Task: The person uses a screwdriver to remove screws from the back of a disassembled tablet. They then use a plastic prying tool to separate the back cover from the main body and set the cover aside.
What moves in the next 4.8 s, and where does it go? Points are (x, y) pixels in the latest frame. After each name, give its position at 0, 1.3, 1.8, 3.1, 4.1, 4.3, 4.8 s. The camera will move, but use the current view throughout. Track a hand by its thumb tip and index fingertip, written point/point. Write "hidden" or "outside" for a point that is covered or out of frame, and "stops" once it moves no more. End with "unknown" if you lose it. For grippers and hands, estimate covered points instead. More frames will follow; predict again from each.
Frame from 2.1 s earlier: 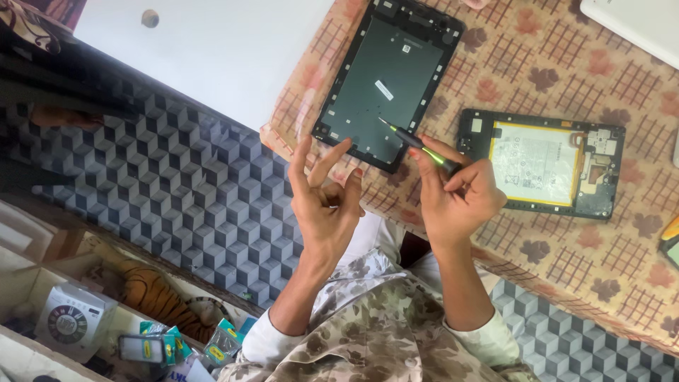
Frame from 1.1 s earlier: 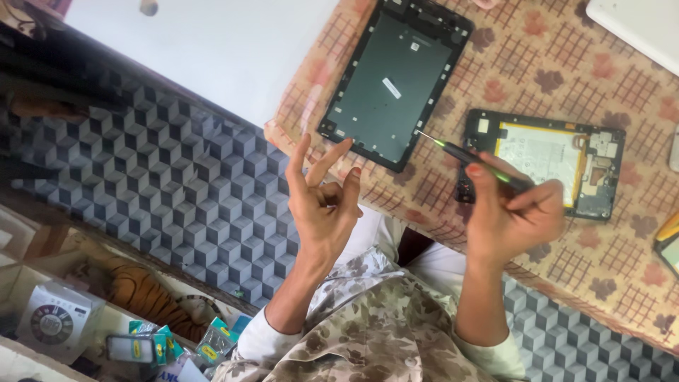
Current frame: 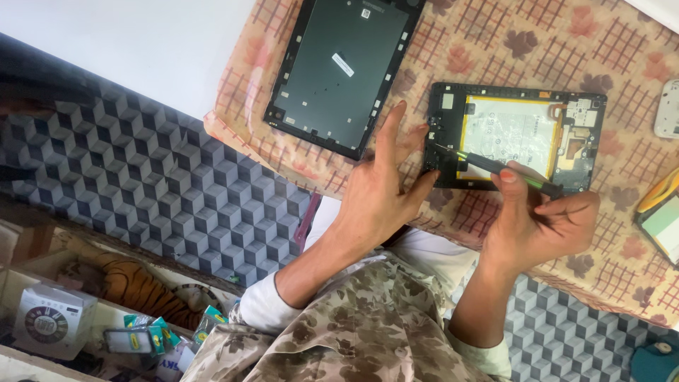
black and green precision screwdriver: (501, 170) (492, 165) (498, 164) (499, 168) (494, 145) (473, 132) (455, 121)
left hand: (430, 175)/(391, 103) (427, 178)/(386, 104) (428, 178)/(384, 103) (430, 179)/(378, 105) (431, 178)/(372, 103) (430, 179)/(370, 102) (429, 177)/(368, 99)
right hand: (514, 167)/(542, 205) (507, 160)/(534, 203) (518, 162)/(545, 198) (519, 165)/(544, 198) (505, 144)/(564, 153) (470, 131)/(515, 119) (443, 133)/(489, 106)

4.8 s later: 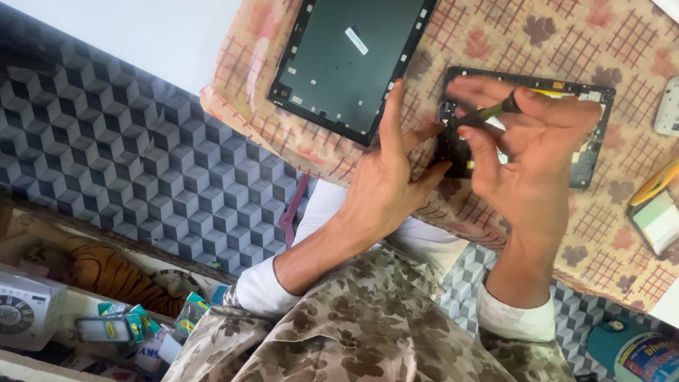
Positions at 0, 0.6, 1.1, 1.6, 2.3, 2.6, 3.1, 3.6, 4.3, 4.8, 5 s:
black and green precision screwdriver: (486, 114) (485, 118) (493, 108) (499, 118) (482, 98) (481, 97) (483, 93) (497, 120) (490, 98) (437, 74) (421, 76)
left hand: (442, 169)/(387, 83) (443, 168)/(386, 82) (444, 168)/(387, 85) (440, 165)/(386, 83) (443, 162)/(392, 79) (442, 158)/(393, 75) (441, 149)/(395, 70) (444, 148)/(392, 72) (438, 157)/(389, 72) (436, 165)/(374, 96) (429, 164)/(392, 116)
right hand: (469, 125)/(529, 101) (467, 125)/(529, 99) (451, 136)/(570, 84) (483, 129)/(594, 89) (462, 120)/(536, 54) (469, 125)/(503, 64) (475, 111)/(534, 52) (490, 140)/(524, 108) (481, 102)/(596, 53) (450, 85)/(518, 92) (425, 86)/(482, 100)

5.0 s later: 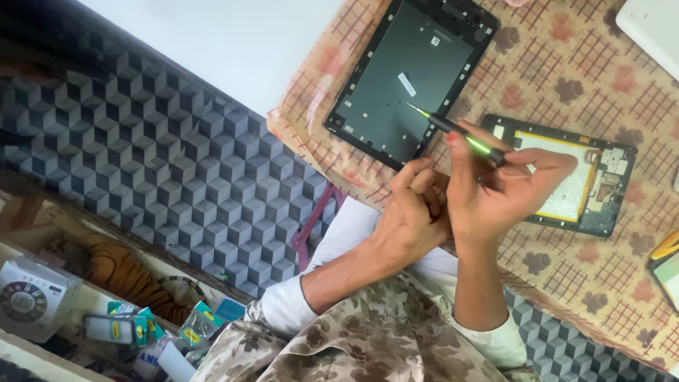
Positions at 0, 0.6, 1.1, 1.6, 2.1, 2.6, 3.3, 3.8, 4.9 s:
black and green precision screwdriver: (456, 132) (453, 131) (550, 179) (545, 199) (539, 198) (536, 201) (571, 198) (558, 186) (551, 186)
left hand: (453, 205)/(425, 161) (451, 204)/(426, 158) (461, 200)/(414, 135) (469, 194)/(420, 123) (468, 194)/(421, 123) (470, 198)/(426, 125) (483, 202)/(461, 130) (481, 199)/(440, 117) (477, 198)/(432, 114)
right hand: (459, 140)/(509, 157) (456, 135)/(507, 150) (565, 180)/(623, 206) (560, 200)/(612, 227) (554, 199)/(602, 224) (548, 200)/(604, 225) (576, 205)/(671, 225) (547, 185)/(632, 187) (543, 182)/(606, 192)

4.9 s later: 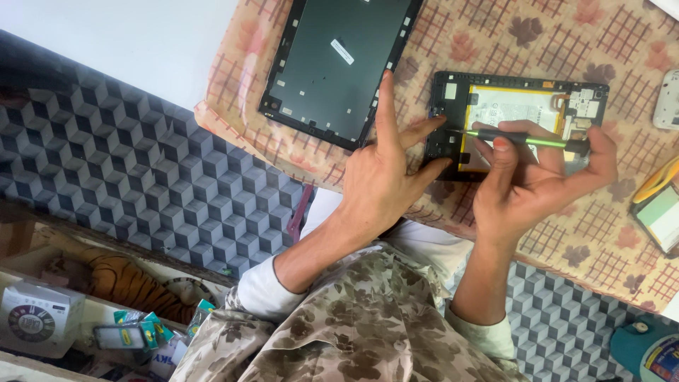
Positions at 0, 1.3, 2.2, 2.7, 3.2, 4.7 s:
black and green precision screwdriver: (518, 139) (497, 109) (486, 88) (498, 93) (498, 97) (490, 94)
right hand: (510, 135)/(576, 137) (466, 116)/(542, 84) (463, 101)/(535, 47) (469, 106)/(545, 66) (479, 103)/(551, 50) (461, 105)/(540, 64)

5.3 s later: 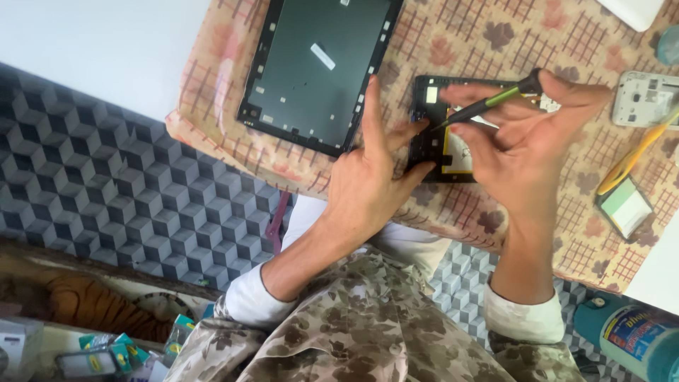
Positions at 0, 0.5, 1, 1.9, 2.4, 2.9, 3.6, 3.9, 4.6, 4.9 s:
black and green precision screwdriver: (486, 104) (475, 131) (458, 117) (376, 115) (367, 111) (370, 109) (495, 139) (493, 142) (484, 139) (483, 139)
left hand: (425, 167)/(361, 83) (426, 174)/(363, 88) (425, 170)/(359, 84) (312, 186)/(259, 172) (258, 189)/(209, 178) (261, 189)/(211, 181) (378, 195)/(324, 140) (426, 182)/(358, 105) (424, 170)/(359, 98) (422, 171)/(358, 101)
right hand: (454, 122)/(530, 82) (452, 136)/(518, 115) (447, 127)/(499, 96) (384, 114)/(434, 124) (372, 113)/(422, 121) (376, 110)/(427, 119) (516, 139)/(570, 153) (507, 138)/(553, 154) (499, 135)/(547, 150) (496, 136)/(545, 150)

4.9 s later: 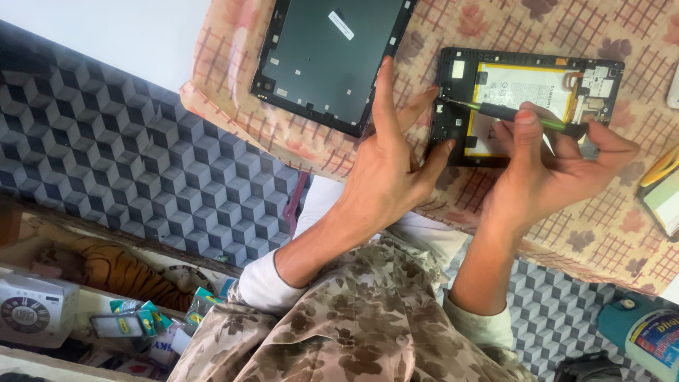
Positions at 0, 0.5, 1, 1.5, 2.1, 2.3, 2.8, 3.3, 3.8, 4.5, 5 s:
black and green precision screwdriver: (513, 115) (513, 116) (513, 117) (512, 117) (488, 83) (492, 78) (484, 74) (504, 64) (495, 73) (494, 73) (497, 80)
left hand: (442, 147)/(376, 65) (441, 148)/(376, 65) (441, 147)/(372, 66) (439, 146)/(371, 65) (434, 149)/(365, 65) (433, 148)/(366, 65) (435, 150)/(366, 64) (412, 154)/(350, 54) (407, 154)/(358, 58) (408, 157)/(362, 58) (409, 154)/(367, 56)
right hand: (530, 111)/(586, 129) (530, 114)/(584, 132) (527, 113)/(583, 134) (525, 111)/(581, 137) (477, 98)/(538, 83) (467, 82)/(539, 70) (452, 84)/(523, 55) (466, 89)/(566, 56) (466, 85)/(550, 56) (465, 84)/(560, 55) (467, 103)/(561, 78)

